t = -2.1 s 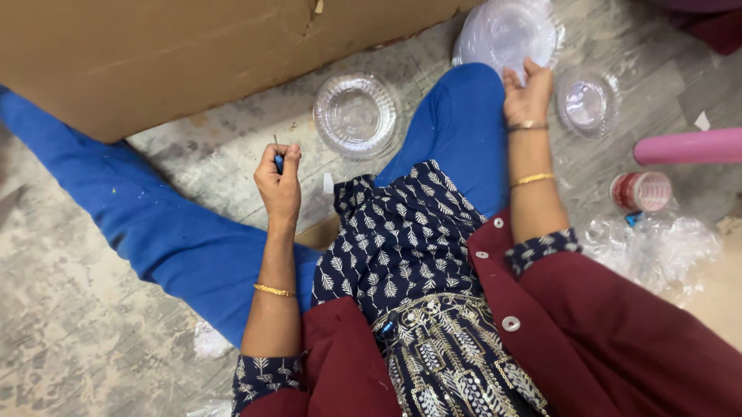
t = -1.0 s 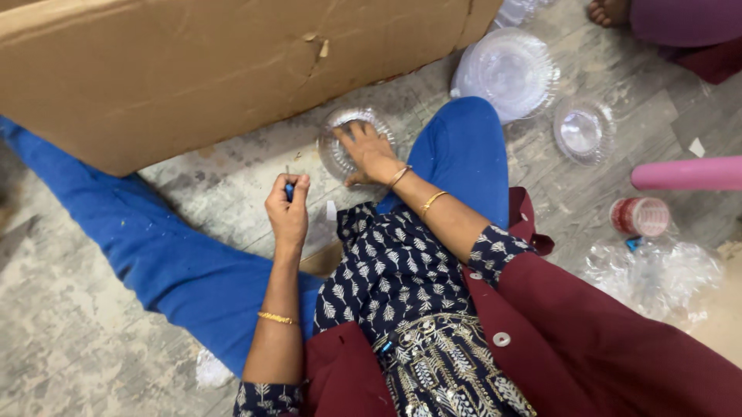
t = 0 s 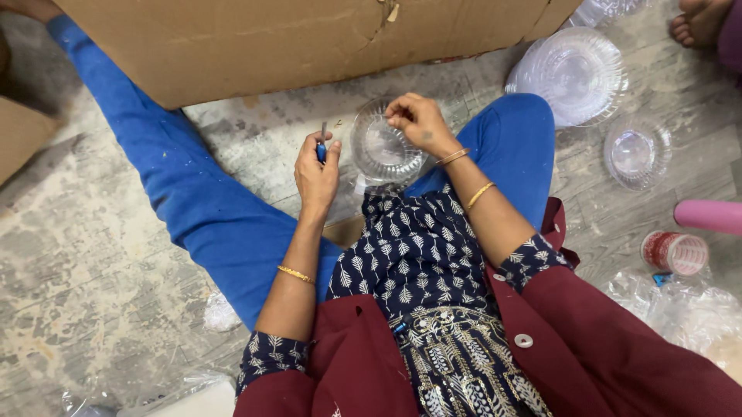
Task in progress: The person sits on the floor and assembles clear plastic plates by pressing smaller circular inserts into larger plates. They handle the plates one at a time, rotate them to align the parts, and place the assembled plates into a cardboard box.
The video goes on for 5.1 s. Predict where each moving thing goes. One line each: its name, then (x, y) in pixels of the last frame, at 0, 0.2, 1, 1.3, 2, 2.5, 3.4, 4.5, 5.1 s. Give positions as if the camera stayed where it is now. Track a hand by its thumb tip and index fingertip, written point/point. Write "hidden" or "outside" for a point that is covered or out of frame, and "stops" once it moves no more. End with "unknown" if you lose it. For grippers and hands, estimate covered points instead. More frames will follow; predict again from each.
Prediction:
small blue-handled knife: (321, 147) (316, 147) (322, 151) (316, 148) (324, 149) (320, 142) (360, 177) (359, 190) (355, 188)
clear ribbed plastic plate: (390, 139) (373, 149) (374, 164) (376, 145) (379, 119) (391, 164) (416, 195) (416, 188) (411, 181)
left hand: (336, 142)/(327, 137) (330, 140)/(318, 127) (336, 144)/(326, 149) (330, 138)/(322, 145) (338, 138)/(330, 151) (322, 137)/(334, 141) (379, 209)/(364, 177) (380, 208)/(367, 191) (377, 205)/(368, 178)
right hand: (392, 121)/(391, 112) (392, 113)/(389, 107) (379, 132)/(374, 137) (387, 111)/(382, 118) (404, 90)/(395, 95) (392, 122)/(383, 122) (395, 161)/(386, 165) (396, 151)/(388, 156) (391, 144)/(381, 148)

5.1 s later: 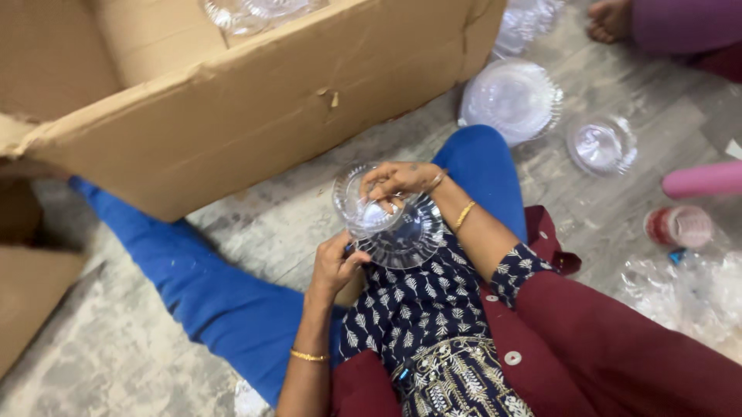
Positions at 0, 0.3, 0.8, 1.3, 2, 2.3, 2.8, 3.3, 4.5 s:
small blue-handled knife: (350, 246) (340, 236) (346, 246) (339, 236) (336, 234) (326, 228) (348, 233) (330, 218) (317, 213)
clear ribbed plastic plate: (398, 227) (393, 230) (393, 226) (389, 227) (383, 221) (378, 213) (380, 201) (379, 194) (375, 208)
left hand: (373, 256)/(360, 233) (371, 269)/(344, 234) (362, 250)/(353, 245) (373, 264)/(341, 242) (365, 252)/(336, 238) (358, 243)/(329, 238) (367, 230)/(349, 235) (347, 212)/(331, 207) (327, 203)/(326, 206)
right hand: (372, 198)/(365, 203) (370, 203)/(363, 207) (368, 197)/(363, 200) (367, 194)/(362, 197) (365, 186)/(359, 190) (365, 178)/(358, 180) (370, 166)/(365, 168) (372, 160)/(366, 162) (366, 172)/(362, 176)

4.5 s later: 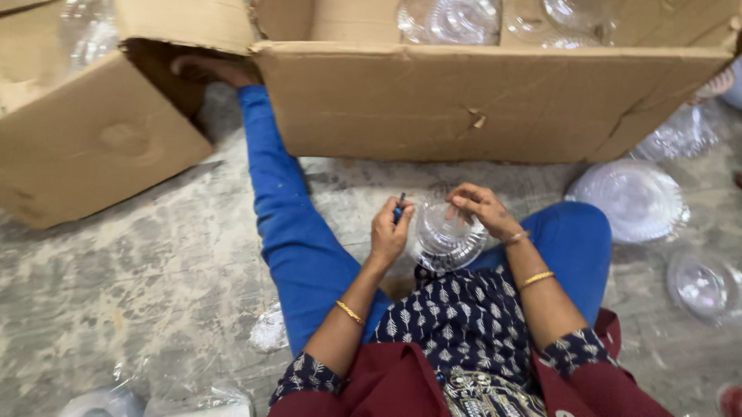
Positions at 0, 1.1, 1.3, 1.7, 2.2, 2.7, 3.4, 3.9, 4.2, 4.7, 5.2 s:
small blue-handled knife: (398, 211) (386, 218) (387, 216) (397, 218) (399, 217) (409, 229) (427, 259) (427, 250) (425, 266) (425, 257) (428, 248)
clear ribbed plastic plate: (446, 234) (448, 239) (446, 238) (443, 237) (448, 242) (464, 267) (474, 290) (476, 280) (478, 275) stops
left hand: (411, 207)/(408, 209) (399, 214)/(401, 217) (402, 213)/(403, 217) (414, 220)/(410, 212) (414, 210)/(413, 203) (424, 235)/(418, 232) (441, 284)/(423, 262) (440, 293)/(430, 249) (443, 287)/(427, 268) (444, 281)/(421, 261) (444, 278)/(422, 255)
right hand: (456, 199)/(449, 201) (450, 203)/(441, 201) (451, 200)/(442, 200) (452, 199)/(443, 198) (457, 201)/(448, 199) (459, 221)/(448, 222) (455, 249)/(448, 253) (456, 242)/(450, 246) (460, 233)/(452, 238) stops

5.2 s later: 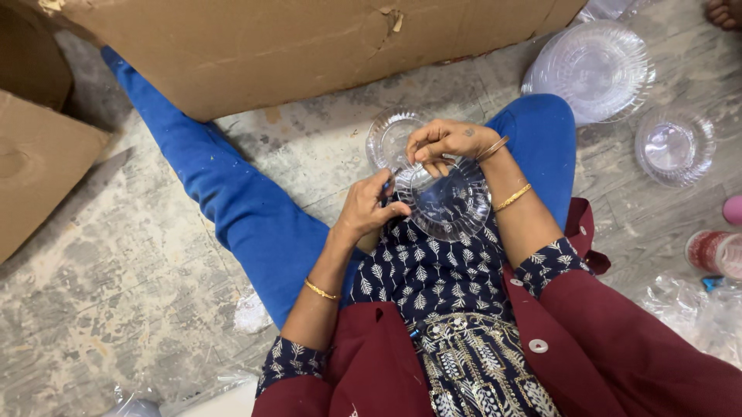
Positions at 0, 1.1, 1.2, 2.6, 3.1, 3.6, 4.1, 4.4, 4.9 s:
small blue-handled knife: (388, 185) (387, 178) (386, 179) (380, 185) (388, 186) (382, 174) (374, 177) (365, 175) (355, 172)
clear ribbed plastic plate: (443, 193) (443, 189) (443, 190) (436, 175) (439, 177) (437, 178) (431, 169) (419, 163) (408, 167)
left hand: (411, 213)/(385, 193) (414, 217)/(387, 181) (415, 216)/(385, 188) (410, 204)/(382, 187) (412, 201)/(385, 191) (413, 205)/(384, 182) (409, 195)/(378, 168) (384, 173)/(372, 148) (369, 164)/(370, 152)
right hand: (418, 158)/(414, 163) (417, 152)/(414, 159) (416, 153)/(413, 159) (418, 137)/(413, 142) (420, 136)/(416, 141) (419, 135)/(414, 140) (418, 125)/(413, 131) (415, 118)/(409, 121) (407, 129)/(404, 135)

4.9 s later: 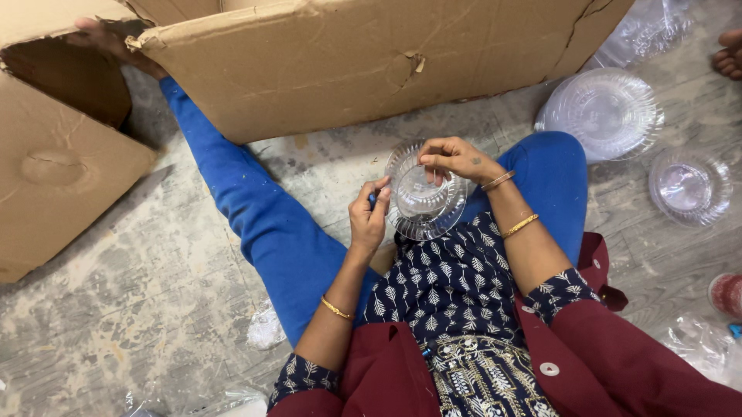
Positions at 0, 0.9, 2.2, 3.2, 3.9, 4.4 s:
small blue-handled knife: (373, 197) (373, 199) (397, 206) (400, 204) (395, 202) (390, 202)
clear ribbed plastic plate: (424, 195) (434, 201) (444, 212) (446, 210) (444, 207) (442, 204)
left hand: (387, 190)/(388, 179) (400, 211)/(386, 193) (425, 246)/(400, 206) (431, 246)/(401, 208) (427, 237)/(398, 205) (422, 231)/(391, 207)
right hand: (424, 159)/(421, 165) (427, 161)/(426, 167) (424, 173)/(427, 180) (426, 170)/(430, 178) (426, 166)/(430, 174) (428, 160)/(430, 169)

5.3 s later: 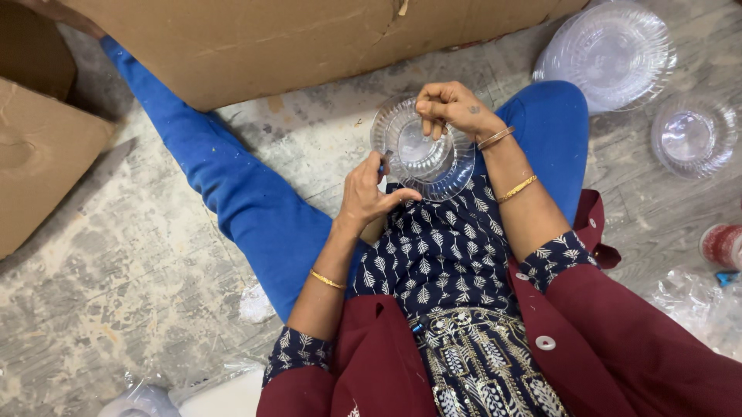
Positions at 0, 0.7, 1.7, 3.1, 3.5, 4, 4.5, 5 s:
small blue-handled knife: (381, 168) (354, 159) (389, 185) (354, 160) (345, 159) (351, 158) (342, 157) (344, 157)
clear ribbed plastic plate: (429, 155) (421, 157) (437, 174) (413, 167) (407, 146) (410, 170) (405, 164) (405, 166)
left hand: (421, 199)/(383, 172) (375, 150)/(364, 138) (418, 197)/(390, 186) (370, 153)/(367, 134) (360, 149)/(354, 126) (366, 149)/(361, 129) (358, 147)/(353, 126) (360, 147)/(355, 126)
right hand: (420, 105)/(420, 113) (415, 109)/(413, 115) (413, 133)/(417, 140) (411, 122)/(403, 124) (420, 102)/(412, 104) (414, 121)/(406, 127) (411, 117)/(409, 124) (406, 115)/(402, 119)

